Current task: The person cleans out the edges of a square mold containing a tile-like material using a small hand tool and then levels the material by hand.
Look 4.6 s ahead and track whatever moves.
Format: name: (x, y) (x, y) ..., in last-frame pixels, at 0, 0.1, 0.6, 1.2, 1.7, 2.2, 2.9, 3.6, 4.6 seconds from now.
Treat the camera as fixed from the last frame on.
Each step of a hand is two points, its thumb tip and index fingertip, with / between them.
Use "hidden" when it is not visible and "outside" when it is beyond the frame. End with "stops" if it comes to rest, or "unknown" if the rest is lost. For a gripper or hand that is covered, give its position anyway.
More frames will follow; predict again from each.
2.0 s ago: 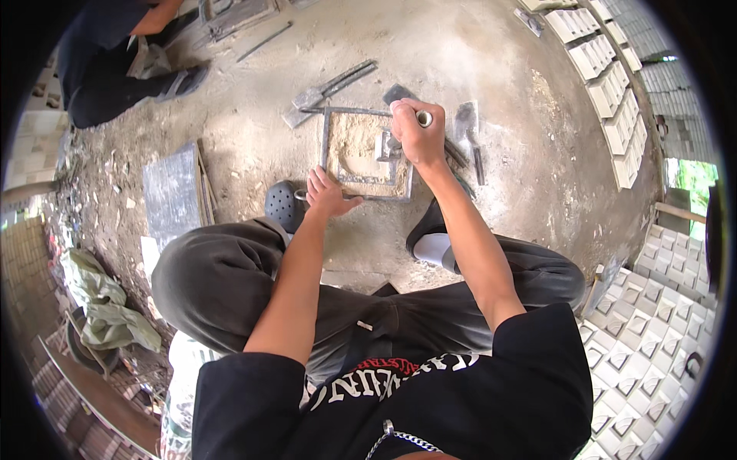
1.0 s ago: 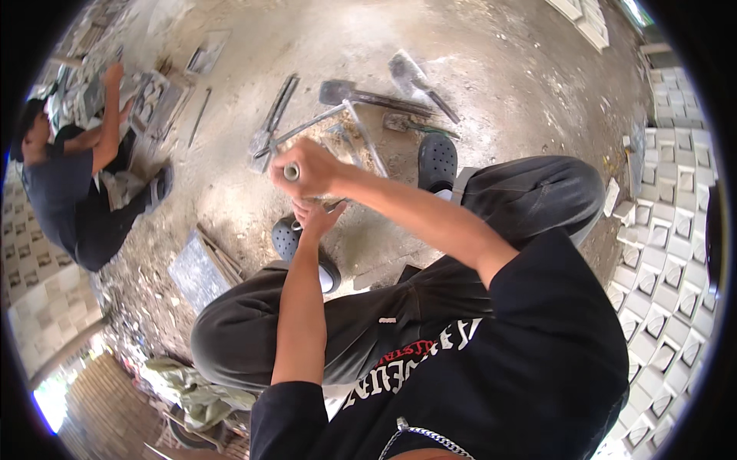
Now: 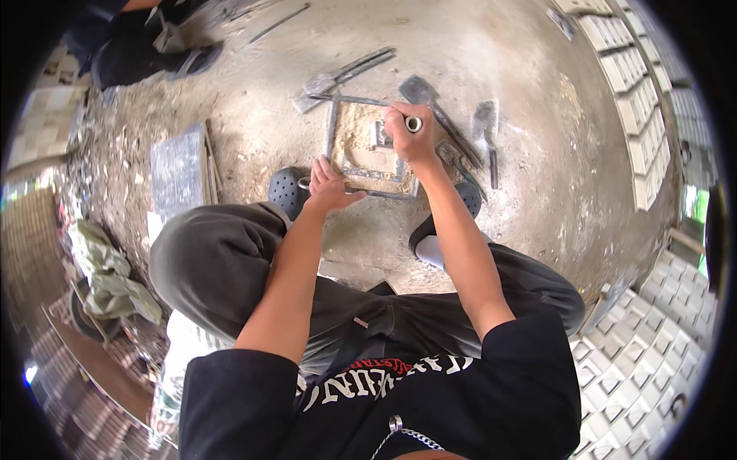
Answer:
metal hand tamper with square head and pipe handle: (390, 132) (388, 135) (387, 135) (383, 127) (375, 119) (366, 114) (347, 118) (345, 130) (345, 126)
right hand: (389, 108)/(388, 130) (390, 109)/(389, 127) (398, 108)/(397, 127) (395, 84)/(399, 109) (380, 77)/(384, 101) (377, 75)/(375, 98) (348, 76)/(355, 98) (344, 99)/(348, 118) (345, 79)/(351, 99)

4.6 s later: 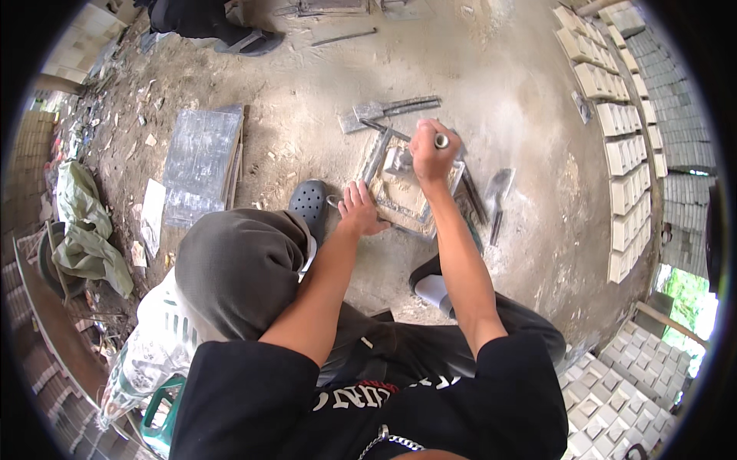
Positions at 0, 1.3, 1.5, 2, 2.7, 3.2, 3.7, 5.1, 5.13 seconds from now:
metal hand tamper with square head and pipe handle: (409, 156) (418, 141) (437, 155) (445, 165) (413, 139) (411, 141) (412, 145) (433, 161) (435, 162)
left hand: (390, 220)/(358, 175) (390, 217)/(359, 178) (395, 177)/(371, 147) (397, 201)/(368, 157) (393, 220)/(369, 161) (391, 221)/(367, 162) (390, 215)/(367, 159) (382, 228)/(356, 177) (382, 227)/(356, 177)
right hand: (423, 115)/(421, 134) (432, 106)/(431, 124) (460, 133)/(458, 151) (474, 136)/(470, 158) (429, 108)/(424, 125) (428, 109)/(426, 128) (431, 106)/(428, 127) (448, 135)/(439, 145) (447, 133)/(439, 145)

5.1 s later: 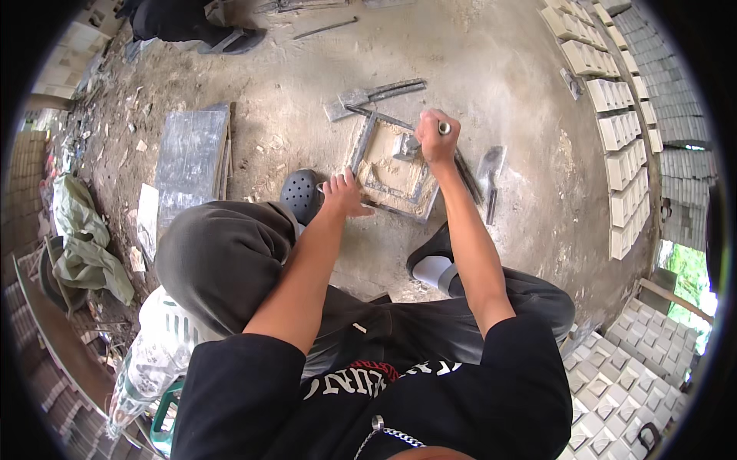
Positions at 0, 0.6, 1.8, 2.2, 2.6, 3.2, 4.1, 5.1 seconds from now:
metal hand tamper with square head and pipe handle: (415, 144) (410, 135) (406, 133) (410, 128) (411, 128) (396, 129) (393, 119) (394, 118)
right hand: (424, 114)/(417, 126) (418, 110)/(417, 126) (446, 90)/(435, 114) (435, 95)/(430, 120) (432, 101)/(430, 123) (412, 111)/(412, 130) (401, 96)/(406, 116) (403, 87)/(404, 109)

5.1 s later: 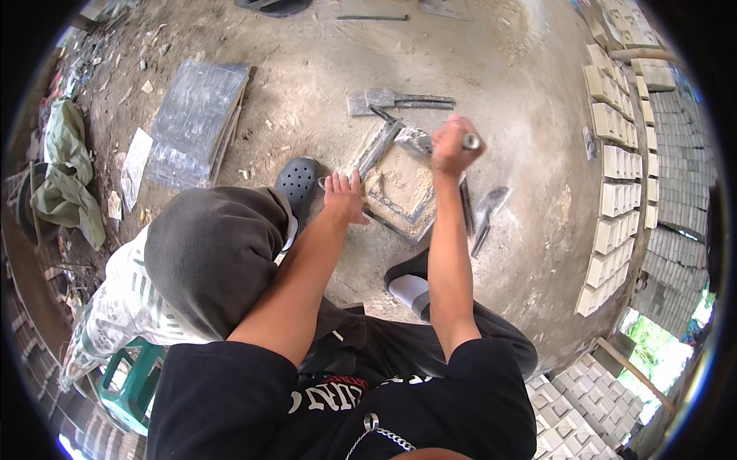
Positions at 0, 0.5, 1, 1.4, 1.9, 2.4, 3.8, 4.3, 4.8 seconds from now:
metal hand tamper with square head and pipe handle: (428, 143) (425, 147) (424, 146) (433, 145) (426, 138) (425, 138) (426, 183) (417, 179) (419, 186)
right hand: (449, 116)/(442, 137) (445, 124)/(439, 142) (432, 116)/(430, 139) (438, 116)/(433, 139) (436, 111)/(433, 132) (433, 108)/(428, 125) (449, 153)/(438, 171) (434, 151)/(424, 167) (444, 157)/(428, 174)

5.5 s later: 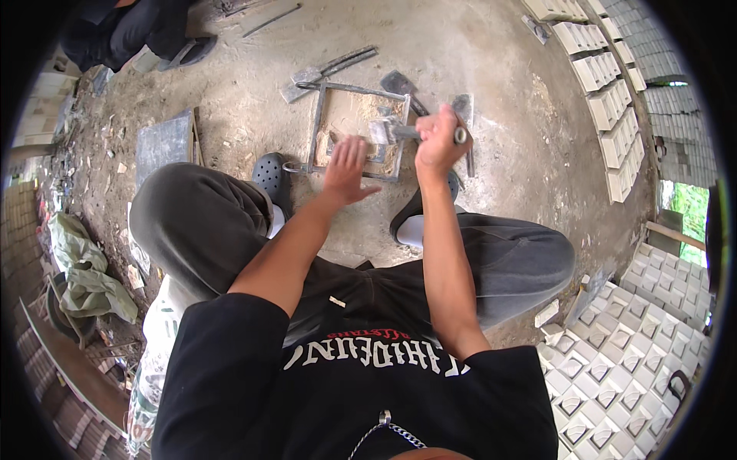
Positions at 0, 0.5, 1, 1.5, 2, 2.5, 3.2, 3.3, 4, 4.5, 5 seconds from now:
metal hand tamper with square head and pipe handle: (407, 132) (422, 155) (353, 125) (369, 118) (371, 119) (362, 119) (382, 122) (384, 121) (376, 115) (373, 116) (382, 117)
left hand: (380, 187)/(361, 140) (368, 157)/(342, 114) (346, 175)/(324, 134) (325, 173)/(317, 148) (323, 179)/(322, 164) (322, 183)/(321, 166) (324, 186)/(318, 162) (324, 186)/(319, 160) (332, 186)/(321, 154) unknown
right hand: (444, 106)/(429, 126) (458, 128)/(442, 150) (332, 106)/(346, 125) (326, 109)/(334, 115) (331, 102)/(340, 115) (317, 116)/(317, 113) (337, 109)/(344, 125) (338, 110)/(345, 125) (331, 109)/(335, 114) (336, 107)/(344, 119) (343, 113)/(344, 114)

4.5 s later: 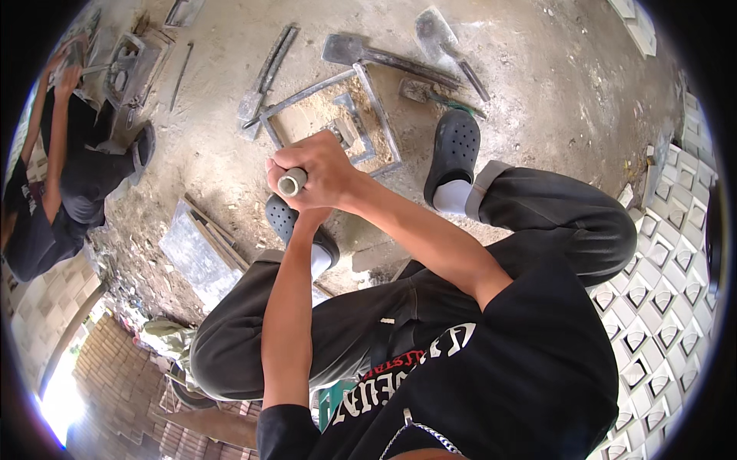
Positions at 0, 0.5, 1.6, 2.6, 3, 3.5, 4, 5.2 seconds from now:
metal hand tamper with square head and pipe handle: (321, 147) (334, 135) (328, 134) (316, 137) (317, 135) (314, 138) (310, 134) (305, 133)
right hand: (276, 171)/(293, 177) (290, 165)/(292, 165) (324, 133)/(334, 140) (315, 118)/(332, 132) (318, 107)/(339, 128) (322, 119)/(339, 134) (314, 120)/(334, 132) (303, 134)/(323, 136)

